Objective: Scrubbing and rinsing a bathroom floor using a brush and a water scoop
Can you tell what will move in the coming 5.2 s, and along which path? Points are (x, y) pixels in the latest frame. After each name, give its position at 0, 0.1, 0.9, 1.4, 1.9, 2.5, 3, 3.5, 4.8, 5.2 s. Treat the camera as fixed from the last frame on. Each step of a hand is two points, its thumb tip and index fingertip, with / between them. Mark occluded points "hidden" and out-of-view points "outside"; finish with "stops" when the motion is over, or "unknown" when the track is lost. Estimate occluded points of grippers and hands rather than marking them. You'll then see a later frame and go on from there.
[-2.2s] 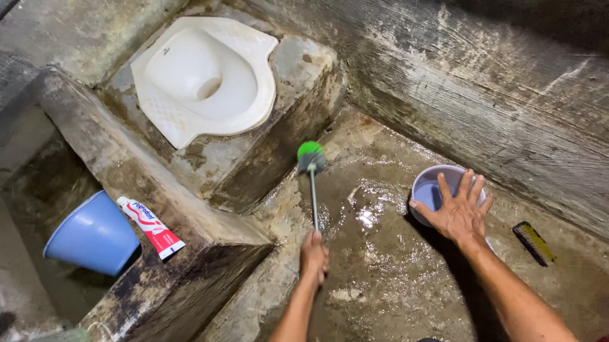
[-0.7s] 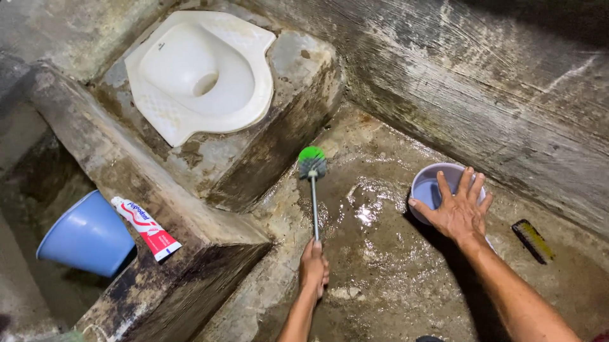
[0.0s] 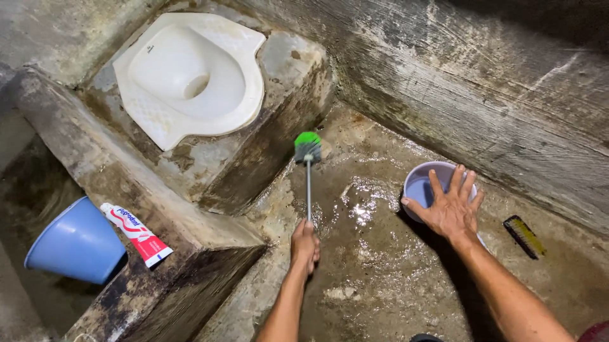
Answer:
green and grey toilet brush: (308, 176) (322, 160) (301, 192) (306, 191) (307, 183) (305, 188) (309, 185) (310, 184) (313, 171) (307, 188)
left hand: (306, 224)/(305, 220) (318, 207)/(316, 202) (303, 247)/(299, 237) (310, 245)/(308, 234) (309, 232)/(308, 229) (309, 239)/(310, 234) (314, 239)/(313, 230) (317, 234)/(315, 230) (312, 216)/(312, 213) (307, 241)/(305, 238)
right hand: (407, 201)/(433, 174) (407, 203)/(434, 175) (407, 199)/(434, 170) (408, 200)/(434, 171) (407, 201)/(433, 177) (407, 199)/(433, 174) (408, 199)/(435, 172) (406, 201)/(432, 177) (405, 206)/(430, 177) (406, 221)/(424, 178)

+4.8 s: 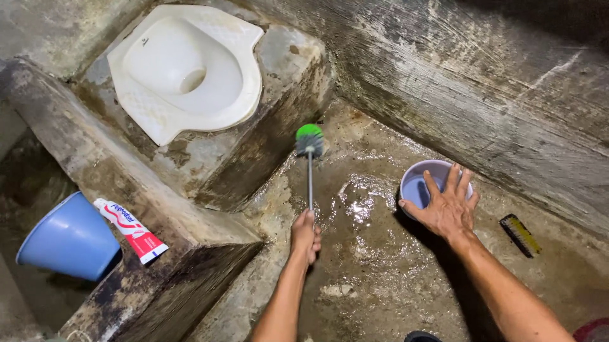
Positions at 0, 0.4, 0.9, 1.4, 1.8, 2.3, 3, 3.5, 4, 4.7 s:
green and grey toilet brush: (310, 167) (304, 184) (310, 185) (310, 173) (313, 163) (310, 169) (317, 159) stops
lavender water scoop: (433, 192) (430, 193) (425, 207) stops
left hand: (309, 212)/(309, 210) (304, 238)/(302, 234) (312, 234)/(310, 230) (314, 223)/(312, 219) (313, 213)/(310, 205) (311, 216)/(310, 212) (317, 205)/(316, 201) (312, 209)/(311, 205) stops
right hand: (403, 203)/(427, 175) (404, 218)/(422, 175) (396, 222)/(413, 185) (396, 219)/(415, 182) (397, 216)/(416, 179) (394, 218)/(414, 183) stops

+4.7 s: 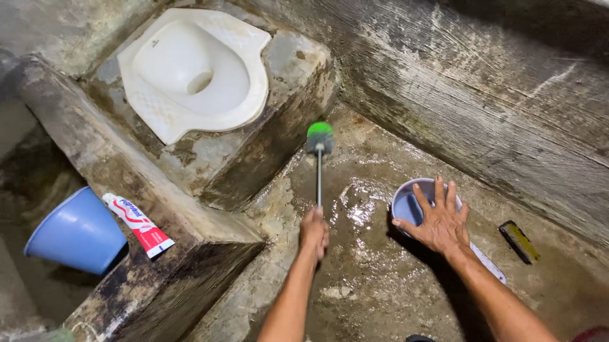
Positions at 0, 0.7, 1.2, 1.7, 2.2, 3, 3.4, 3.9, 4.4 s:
green and grey toilet brush: (320, 164) (304, 190) (305, 188) (309, 183) (316, 170) (308, 178) (306, 189) (311, 186) (314, 178)
left hand: (317, 211)/(316, 207) (303, 240)/(302, 237) (306, 238)/(309, 230) (311, 230)/(310, 229) (315, 218)/(313, 215) (307, 225)/(304, 221) (309, 241)/(309, 237) (307, 237)/(306, 234) (314, 226)/(312, 223)
right hand: (396, 222)/(416, 189) (396, 222)/(416, 187) (397, 221)/(418, 185) (397, 222)/(417, 189) (396, 223)/(416, 189) (396, 223)/(416, 188) (396, 222)/(417, 189) (396, 223)/(418, 189) (444, 221)/(451, 227)

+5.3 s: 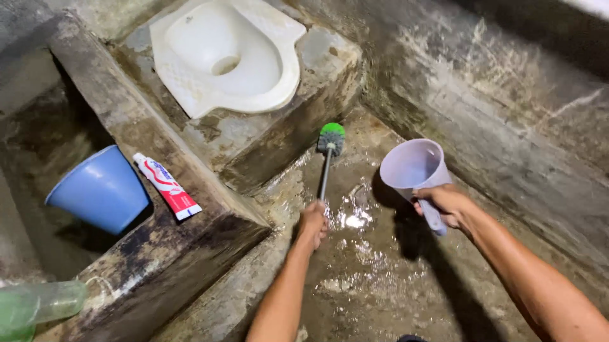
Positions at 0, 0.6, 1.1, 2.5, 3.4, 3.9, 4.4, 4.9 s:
green and grey toilet brush: (326, 163) (312, 177) (327, 176) (340, 155) (316, 175) (312, 180) (313, 185) (319, 186)
lavender water scoop: (418, 173) (374, 134) (444, 203) (439, 209) stops
left hand: (320, 204)/(325, 203) (306, 222)/(306, 218) (319, 225)/(320, 219) (332, 194)/(330, 192) (308, 223)/(306, 221) (305, 229)/(313, 231) (306, 236)/(305, 233) (312, 238)/(311, 235)
right hand: (414, 194)/(414, 195) (374, 158)/(374, 161) (456, 229)/(448, 226) (413, 222)/(450, 190) (411, 219)/(447, 188) stops

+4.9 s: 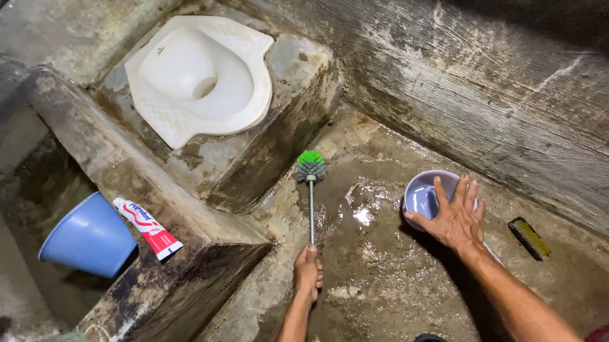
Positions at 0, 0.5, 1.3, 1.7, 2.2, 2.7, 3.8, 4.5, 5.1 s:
green and grey toilet brush: (311, 195) (307, 193) (306, 184) (294, 205) (301, 200) (304, 195) (304, 195) (308, 184) (314, 177)
left hand: (310, 249)/(310, 245) (309, 245)/(312, 239) (305, 232)/(310, 228) (297, 258)/(298, 251) (304, 254)/(303, 249) (304, 247)/(304, 243) (308, 250)/(310, 241) (309, 234)/(311, 231) (314, 224)/(316, 220)

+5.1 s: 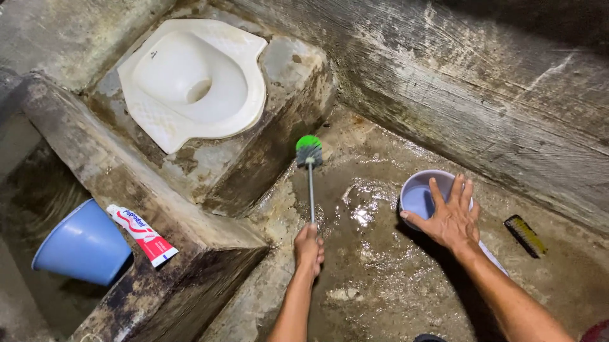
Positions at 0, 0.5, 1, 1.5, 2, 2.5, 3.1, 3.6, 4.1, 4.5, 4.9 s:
green and grey toilet brush: (310, 179) (306, 185) (305, 187) (307, 196) (303, 196) (312, 189) (304, 191) (310, 182) (318, 168) (325, 158) (312, 175)
left hand: (311, 226)/(314, 222) (309, 234)/(309, 228) (306, 237)/(309, 231) (309, 247)/(310, 245) (308, 248)/(308, 244) (314, 240)/(314, 235) (307, 242)/(307, 236) (310, 231)/(312, 229) (314, 214)/(318, 213) (321, 202)/(325, 202) (311, 223)/(317, 221)

